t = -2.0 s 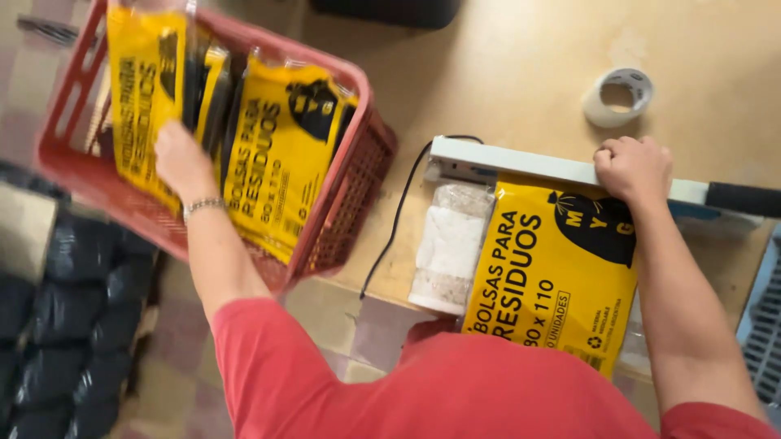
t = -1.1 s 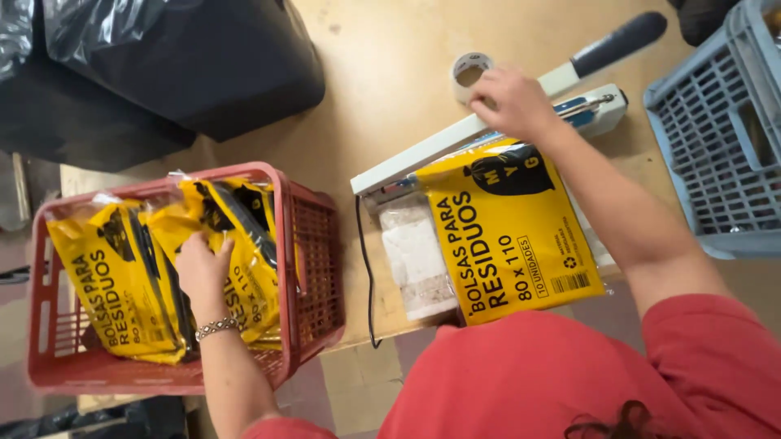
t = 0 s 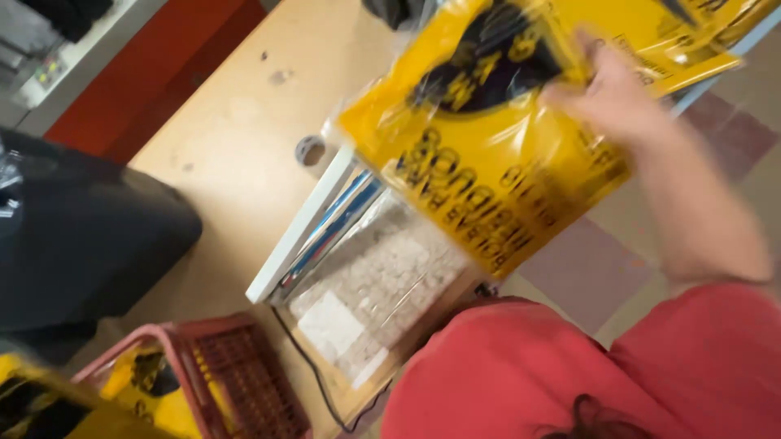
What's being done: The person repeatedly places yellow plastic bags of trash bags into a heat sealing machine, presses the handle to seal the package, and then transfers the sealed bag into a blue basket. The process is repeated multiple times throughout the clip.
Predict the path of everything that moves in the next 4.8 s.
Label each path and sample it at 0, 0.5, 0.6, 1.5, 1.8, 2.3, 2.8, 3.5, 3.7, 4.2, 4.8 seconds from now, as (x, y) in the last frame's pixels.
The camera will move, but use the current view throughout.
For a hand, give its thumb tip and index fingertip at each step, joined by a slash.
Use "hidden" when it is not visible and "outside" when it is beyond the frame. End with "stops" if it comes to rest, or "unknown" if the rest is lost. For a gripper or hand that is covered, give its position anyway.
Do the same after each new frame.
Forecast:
yellow pack of trash bags: (488, 134) (609, 37) (594, 46) stops
yellow pack of trash bags: (183, 403) (227, 329) (313, 317) (405, 271) (404, 267) (402, 268) (402, 267) (400, 264) (401, 266) (402, 267) (396, 270)
right hand: (545, 97)/(583, 31) (494, 88)/(513, 66) (437, 211)/(403, 148) (379, 190)/(381, 189) (387, 180)/(382, 181) (389, 181)/(389, 177) (388, 176)/(384, 180) (379, 178)/(368, 179) (381, 182)/(371, 182) (381, 181)/(372, 180) (294, 183)/(300, 182)

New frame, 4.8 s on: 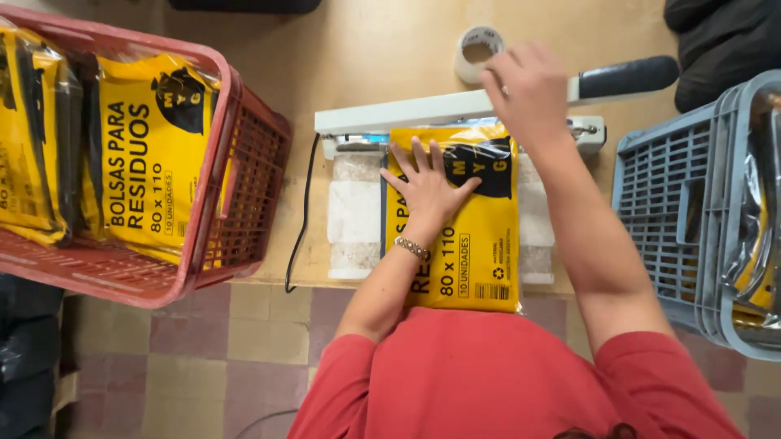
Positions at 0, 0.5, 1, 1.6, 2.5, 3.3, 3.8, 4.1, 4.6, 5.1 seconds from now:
white heat sealer arm with black grip: (494, 101) (468, 126) (476, 129) (490, 124) (489, 115) (500, 94) stops
yellow pack of trash bags: (451, 219) (451, 224) (459, 220) (456, 221) (456, 221) (435, 223) (641, 223) outside outside hidden
yellow pack of trash bags: (153, 152) (153, 152) (153, 152) (163, 155) (163, 153) hidden hidden hidden (445, 221) (447, 221)
left hand: (479, 180)/(433, 134) (472, 186)/(426, 147) (435, 233)/(406, 189) (137, 140)/(112, 134) (146, 135)/(106, 137) unknown
right hand: (485, 68)/(491, 73) (468, 96)/(481, 109) (483, 105)/(486, 111) (489, 99)/(493, 108) (490, 83)/(485, 84) (476, 213)/(495, 204) unknown

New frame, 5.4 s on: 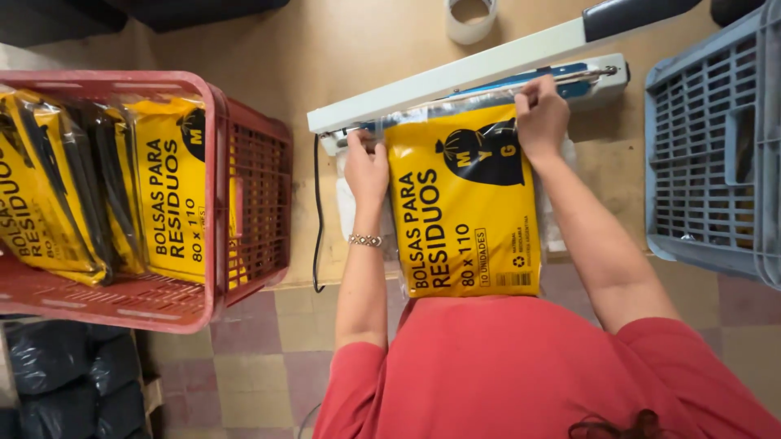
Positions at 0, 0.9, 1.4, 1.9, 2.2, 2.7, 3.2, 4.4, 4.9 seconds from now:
white heat sealer arm with black grip: (494, 63) (494, 63) (489, 67) (465, 96) (468, 96) (469, 97) (475, 90) (480, 79) (480, 79)
yellow pack of trash bags: (464, 204) (464, 198) (464, 197) (465, 202) (463, 199) (469, 201) (469, 201) (466, 202) (552, 191)
left hand: (378, 144)/(368, 137) (375, 136)/(376, 133) (373, 139)/(368, 140) (378, 133)/(369, 140) (406, 170)/(382, 166) (210, 194)/(196, 190) (158, 176)/(130, 172) unknown
right hand: (521, 93)/(526, 92) (527, 78)/(524, 90) (439, 46)/(456, 53) (456, 70)/(468, 77) (465, 75)/(467, 78) (470, 75)/(476, 81) (468, 69)/(478, 78) (492, 180)/(534, 157) (602, 193)/(639, 154)

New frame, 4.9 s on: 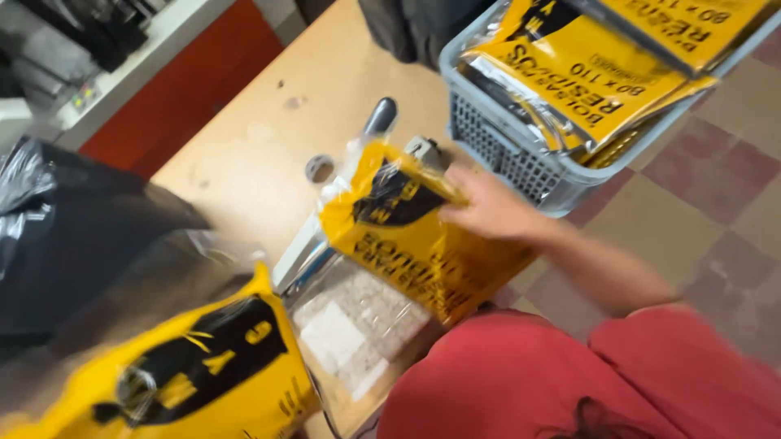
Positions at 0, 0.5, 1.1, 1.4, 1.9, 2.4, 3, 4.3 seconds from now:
white heat sealer arm with black grip: (315, 229) (315, 229) (315, 229) (315, 229) (315, 229) (315, 229) (315, 229) (340, 224)
yellow pack of trash bags: (421, 232) (586, 65) hidden hidden hidden hidden hidden hidden
yellow pack of trash bags: hidden hidden (400, 296) (402, 284) (402, 278) (402, 279) (407, 282) (397, 285)
right hand: (441, 211)/(442, 178) (460, 204)/(440, 122) (386, 217)/(387, 216) (377, 202)/(378, 199) (379, 185)/(379, 184) (377, 186)/(369, 191) (361, 184)/(368, 192) (336, 203)/(355, 204)

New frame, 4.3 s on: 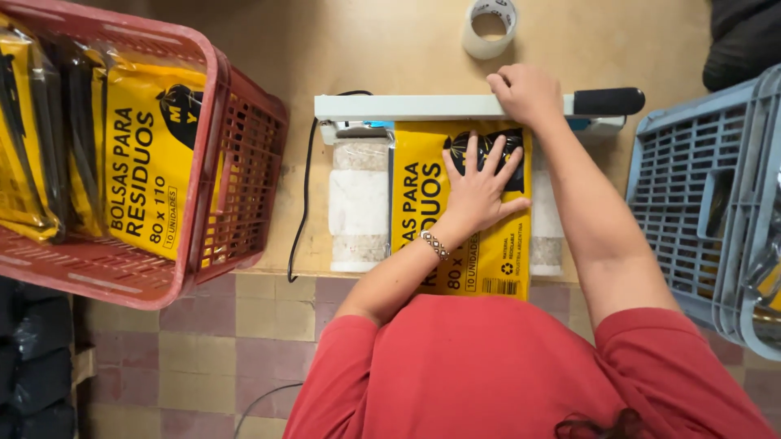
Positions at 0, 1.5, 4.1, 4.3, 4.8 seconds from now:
white heat sealer arm with black grip: (480, 106) (483, 103) (530, 80) stops
yellow pack of trash bags: (461, 210) outside outside outside hidden
yellow pack of trash bags: (153, 159) (165, 158) (441, 213) (475, 218) (453, 215)
left hand: (531, 204)/(521, 150) (146, 128)/(107, 113) (368, 255)/(343, 222) (401, 217)/(384, 189) (391, 120)/(384, 128)
right hand: (493, 75)/(504, 95) (501, 75)/(506, 92) (697, 249)/outside (521, 213)/(546, 160) (520, 137)/(519, 143)

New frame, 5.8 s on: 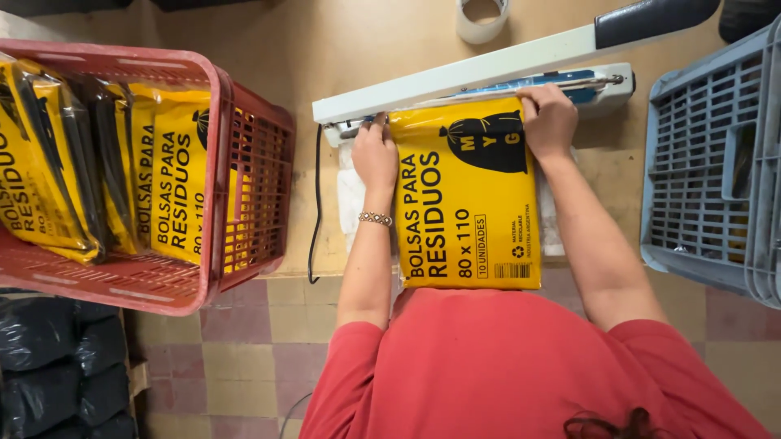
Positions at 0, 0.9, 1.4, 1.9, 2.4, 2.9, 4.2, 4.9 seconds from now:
white heat sealer arm with black grip: (510, 61) (500, 63) (476, 93) (485, 89) (486, 93) (492, 96) (501, 72) (501, 72)
yellow pack of trash bags: (466, 195) (465, 194) (462, 198) (467, 191) (458, 192) (458, 192) (473, 208) outside
left hand: (384, 129)/(384, 114) (378, 129)/(375, 129) (398, 134)/(383, 135) (423, 195)/(387, 174) (304, 203)/(297, 190) (185, 159)/(156, 152) unknown
right hand: (522, 96)/(516, 93) (460, 33)/(482, 53) (475, 60)/(483, 79) (478, 60)/(481, 75) (481, 68)/(484, 78) (479, 67)/(489, 78) (492, 180)/(511, 171) outside

